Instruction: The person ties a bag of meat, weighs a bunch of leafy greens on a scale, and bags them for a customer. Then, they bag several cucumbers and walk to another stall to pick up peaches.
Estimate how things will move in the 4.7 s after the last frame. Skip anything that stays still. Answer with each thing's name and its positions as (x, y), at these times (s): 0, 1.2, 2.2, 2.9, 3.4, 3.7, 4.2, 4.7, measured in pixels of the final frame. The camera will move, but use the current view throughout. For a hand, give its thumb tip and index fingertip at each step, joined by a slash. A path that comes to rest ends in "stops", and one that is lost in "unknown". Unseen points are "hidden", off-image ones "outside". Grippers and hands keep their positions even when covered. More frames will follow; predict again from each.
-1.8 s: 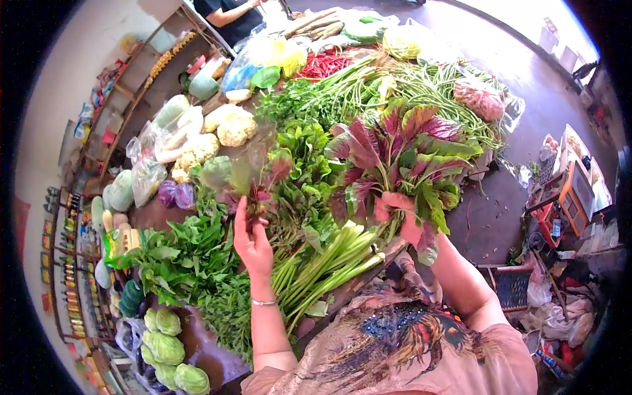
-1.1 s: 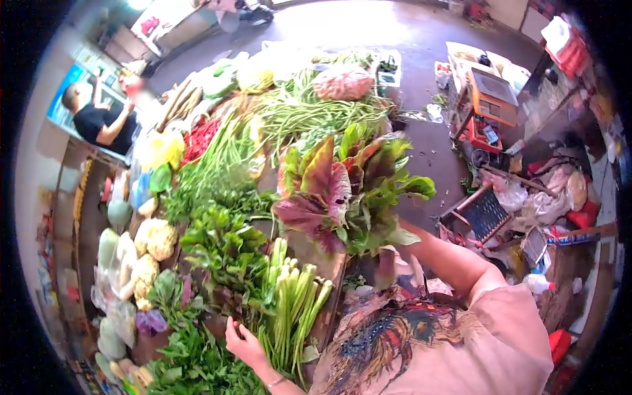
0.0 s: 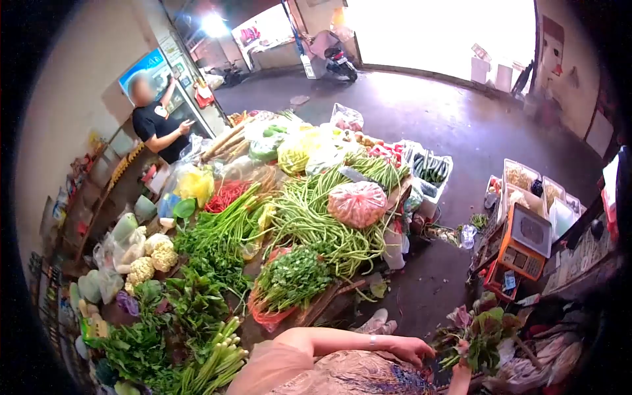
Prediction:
bunch of red-green amaranth leaves: (479, 336) (484, 204) (534, 194) (538, 199) (542, 190) (544, 192) (525, 219) (527, 223)
left hand: (418, 365)/(436, 354) (481, 212)/(479, 213) (465, 274)/(458, 270) (452, 279)/(447, 280) (445, 288)/(440, 287) (452, 275)/(446, 277) (451, 288)/(443, 290) (451, 286)/(444, 287)
right hand: (465, 335)/(463, 332) (481, 231)/(477, 225) (535, 208)/(531, 210) (537, 209)/(537, 204) (539, 208)/(539, 208) (541, 211)/(544, 210) (531, 228)/(534, 226) (531, 235)/(535, 232)

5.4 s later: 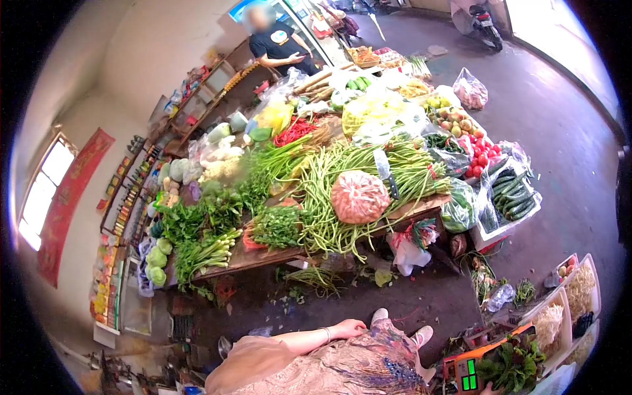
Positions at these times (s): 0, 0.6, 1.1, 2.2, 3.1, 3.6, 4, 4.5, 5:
left hand: (364, 333)/(366, 329) (351, 332)/(350, 327) (346, 329)/(347, 326) (346, 303)/(344, 303) (372, 355)/(371, 354) (378, 368)/(385, 367) (388, 351)/(386, 354) (400, 340)/(405, 341) (386, 346)/(392, 343)
right hand: (501, 378)/(510, 379) outside (403, 373)/(405, 375) outside (409, 390)/(408, 391) (371, 377)/(371, 377) (416, 320)/(419, 317) (422, 323)/(426, 319) (448, 393)/(458, 394)

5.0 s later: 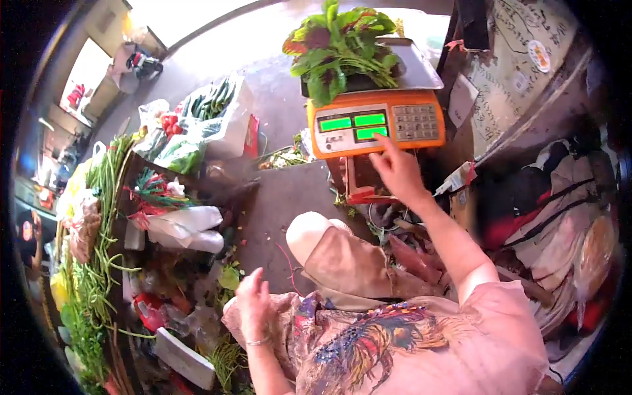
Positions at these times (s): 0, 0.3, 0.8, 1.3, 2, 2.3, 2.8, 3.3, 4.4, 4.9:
left hand: (266, 284)/(260, 271) (226, 291)/(220, 284) (230, 286)/(224, 279) (229, 285)/(222, 279) (231, 278)/(224, 272) (229, 275)/(222, 268) (224, 285)/(215, 280) (223, 290)/(215, 286) stops
right hand: (375, 157)/(379, 137) (413, 151)/(417, 130) (409, 159)/(410, 140) (405, 139)/(406, 120) (273, 255)/(270, 250) (265, 244)/(264, 242) (258, 253)/(256, 246) stops

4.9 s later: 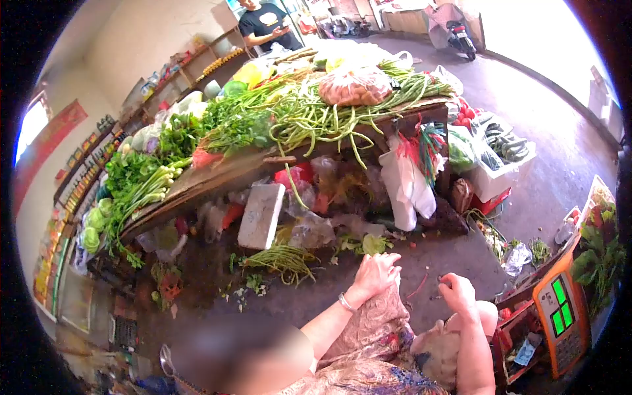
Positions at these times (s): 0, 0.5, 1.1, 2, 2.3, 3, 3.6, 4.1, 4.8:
small sprig of purple amaranth: hidden hidden hidden (127, 130) (127, 130) (146, 149) (151, 114) (276, 101) (604, 245)
left hand: (398, 268)/(396, 257) (394, 271)/(402, 263) (383, 264)/(388, 259) (192, 222)/(195, 217) (134, 171)/(134, 170) (148, 167)/(149, 167) (145, 122)/(150, 122) (247, 125)/(263, 123) (420, 175)/(426, 186)
right hand: (441, 286)/(444, 280) (453, 293)/(456, 292) (436, 281)/(437, 276) (347, 102)/(344, 102) (269, 123)/(269, 124) (182, 153)/(185, 154) (166, 140)/(170, 138) (259, 122)/(269, 118) (590, 270)/(597, 272)

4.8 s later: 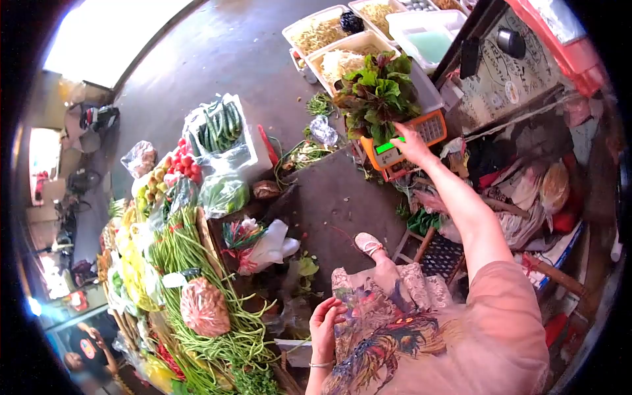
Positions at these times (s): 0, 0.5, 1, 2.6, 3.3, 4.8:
bunch of red-green amaranth leaves: (375, 91) (375, 91) (375, 91) (312, 209) (187, 300) (231, 296)
left hand: (336, 307)/(336, 299) (321, 326)/(322, 316) (315, 331)/(316, 322) (345, 228)/(341, 204) (223, 313)/(228, 308) (241, 329)/(235, 307)
right hand: (392, 137)/(394, 120) (406, 253)/(406, 243) (417, 250)/(418, 240) (343, 228)/(329, 215) (590, 80)/(594, 84) (337, 283)/(323, 271)

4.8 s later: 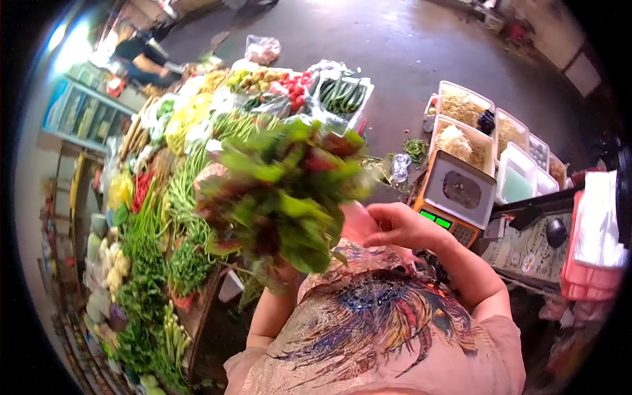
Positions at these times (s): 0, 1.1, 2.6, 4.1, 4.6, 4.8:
bunch of red-green amaranth leaves: (284, 196) (193, 168) (263, 59) (217, 67) (298, 96) (278, 98)
pink plastic bag: (357, 223) (263, 179) (317, 74) (279, 65) (317, 25) (287, 59)
left hand: (281, 215)/(288, 202) (222, 186)/(223, 178) (279, 87)/(281, 86) (240, 91)/(253, 86) (296, 96)/(303, 95) (279, 84)/(292, 80)
right hand: (367, 235)/(363, 226) (291, 167)/(289, 169) (340, 59)/(343, 60) (288, 69)/(283, 59) (320, 33)/(309, 25) (296, 78)/(276, 73)

